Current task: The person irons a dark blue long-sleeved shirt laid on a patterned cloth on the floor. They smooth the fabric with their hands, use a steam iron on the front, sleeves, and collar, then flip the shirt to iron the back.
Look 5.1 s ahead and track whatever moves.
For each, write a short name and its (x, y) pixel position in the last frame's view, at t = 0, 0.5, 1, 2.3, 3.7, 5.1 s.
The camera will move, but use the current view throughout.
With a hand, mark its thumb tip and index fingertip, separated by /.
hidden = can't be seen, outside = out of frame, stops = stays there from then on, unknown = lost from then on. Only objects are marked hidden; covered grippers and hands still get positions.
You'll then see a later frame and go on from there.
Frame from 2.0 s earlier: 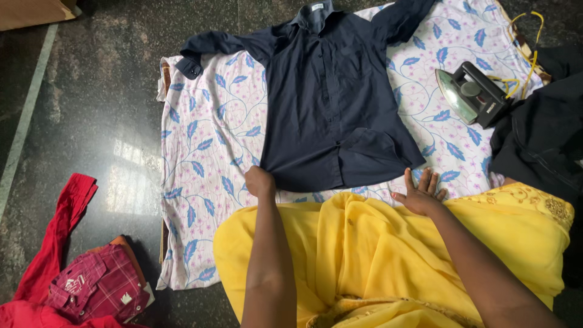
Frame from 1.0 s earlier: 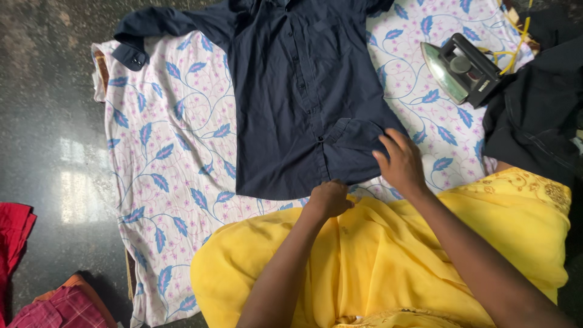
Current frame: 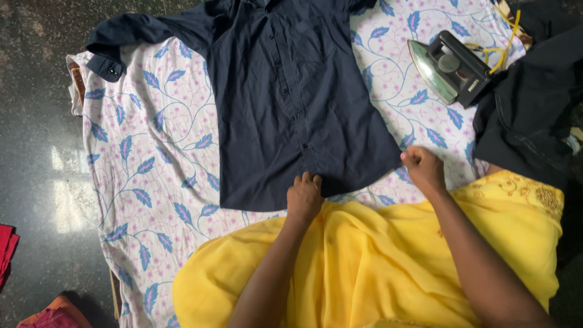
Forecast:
left hand: (319, 194)/(318, 182) (317, 191)/(319, 189) (319, 191)/(323, 186) (339, 204)/(328, 194) (306, 95)/(293, 97) (284, 97)/(275, 97)
right hand: (402, 153)/(409, 148) (398, 164)/(406, 164) (369, 37)/(372, 42) (402, 152)/(411, 142) (322, 145)/(336, 121) (332, 145)/(343, 120)

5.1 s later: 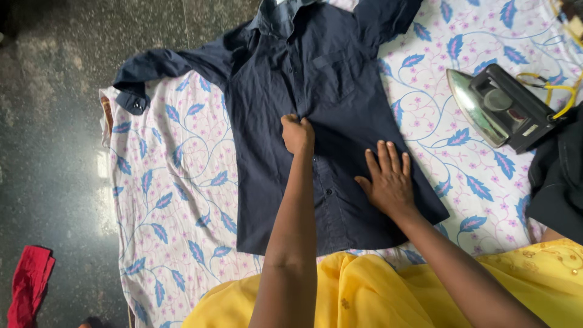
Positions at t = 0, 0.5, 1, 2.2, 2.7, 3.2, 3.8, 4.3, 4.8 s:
black iron with yellow cord: (499, 108) (499, 108) (499, 108) (499, 108) (499, 108) (512, 90) (394, 177) (361, 85) (370, 195)
left hand: (304, 119)/(294, 118) (298, 93)/(291, 98) (319, 124)/(305, 122) (270, 199)/(260, 186) (265, 199)/(256, 186) (275, 201)/(266, 186) (280, 203)/(272, 185) (280, 200)/(274, 184) (283, 206)/(276, 189)
right hand: (354, 176)/(367, 149) (360, 171)/(374, 147) (363, 171)/(375, 148) (334, 150)/(354, 119) (302, 156)/(308, 124) (518, 88)/(549, 63) (393, 164)/(411, 155) (358, 60)/(382, 51) (366, 177)/(387, 169)

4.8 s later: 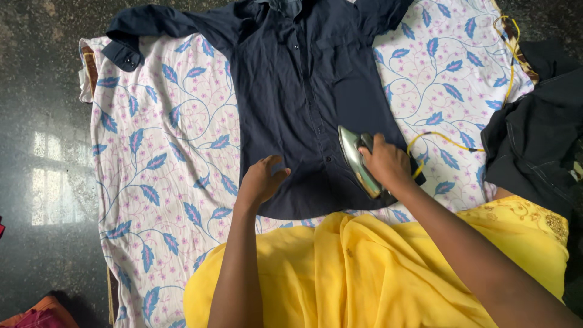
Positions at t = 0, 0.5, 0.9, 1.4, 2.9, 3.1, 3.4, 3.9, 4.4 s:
black iron with yellow cord: (367, 162) (342, 95) (345, 105) (364, 182) (360, 159) (356, 124) (348, 80) (378, 158) (371, 105)
right hand: (360, 150)/(376, 145) (335, 78)/(352, 73) (335, 88)/(353, 81) (358, 164)/(377, 158) (355, 145)/(372, 141) (351, 107)/(369, 103) (343, 64)/(361, 58) (372, 142)/(390, 139) (367, 86)/(386, 87)

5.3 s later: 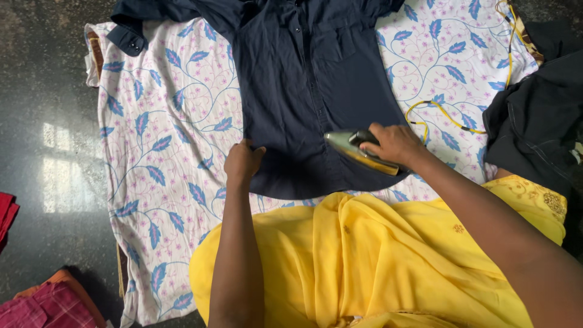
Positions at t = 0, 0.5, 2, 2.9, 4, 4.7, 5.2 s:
black iron with yellow cord: (366, 150) (339, 166) (279, 168) (286, 134) (261, 132) (264, 88) (295, 143)
left hand: (263, 148)/(249, 142) (244, 160)/(241, 157) (237, 134)/(240, 136) (287, 135)/(278, 103) (256, 122)/(235, 106) (262, 77)/(242, 56) (296, 141)/(280, 118)
right hand: (361, 147)/(375, 134) (328, 166)/(341, 151) (274, 161)/(290, 152) (355, 160)/(359, 136) stops

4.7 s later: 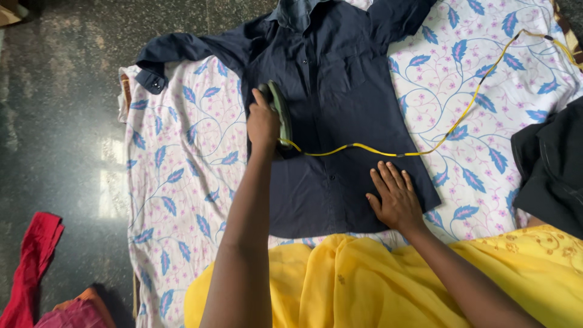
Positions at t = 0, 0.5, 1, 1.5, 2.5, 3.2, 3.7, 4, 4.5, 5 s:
black iron with yellow cord: (275, 117) (305, 177) (298, 101) (296, 116) (265, 99) (259, 168) (264, 130) (265, 98) (291, 138) (300, 127)
left hand: (273, 107)/(252, 87) (306, 174)/(290, 150) (292, 92)/(280, 72) (289, 107)/(274, 89) (256, 85)/(239, 70) (255, 164)/(236, 144) (258, 124)/(241, 105) (258, 86)/(243, 66) (288, 128)/(271, 110) (297, 118)/(280, 98)

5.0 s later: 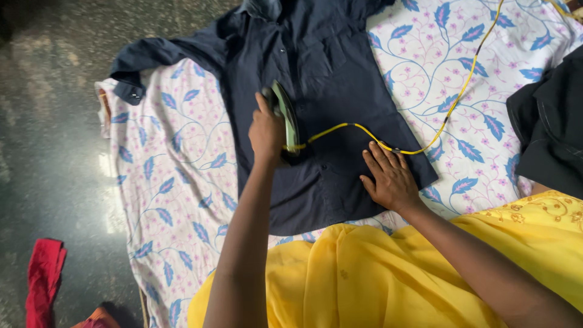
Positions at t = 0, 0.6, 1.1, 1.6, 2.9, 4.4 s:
dark blue long-sleeved shirt: (305, 111) (305, 111) (305, 111) (305, 111) (305, 111) (352, 237)
black iron with yellow cord: (282, 120) (272, 85) (284, 178) (360, 206) (346, 130) (480, 112)
left hand: (277, 111)/(257, 93) (264, 69)/(242, 52) (279, 167)/(257, 146) (359, 214)/(349, 187) (346, 213)/(346, 199) outside/(239, 327)
right hand: (362, 176)/(366, 150) (360, 174)/(365, 149) (363, 182)/(369, 160) (350, 188)/(364, 180) (335, 107)/(350, 99) (575, 281)/(561, 251)

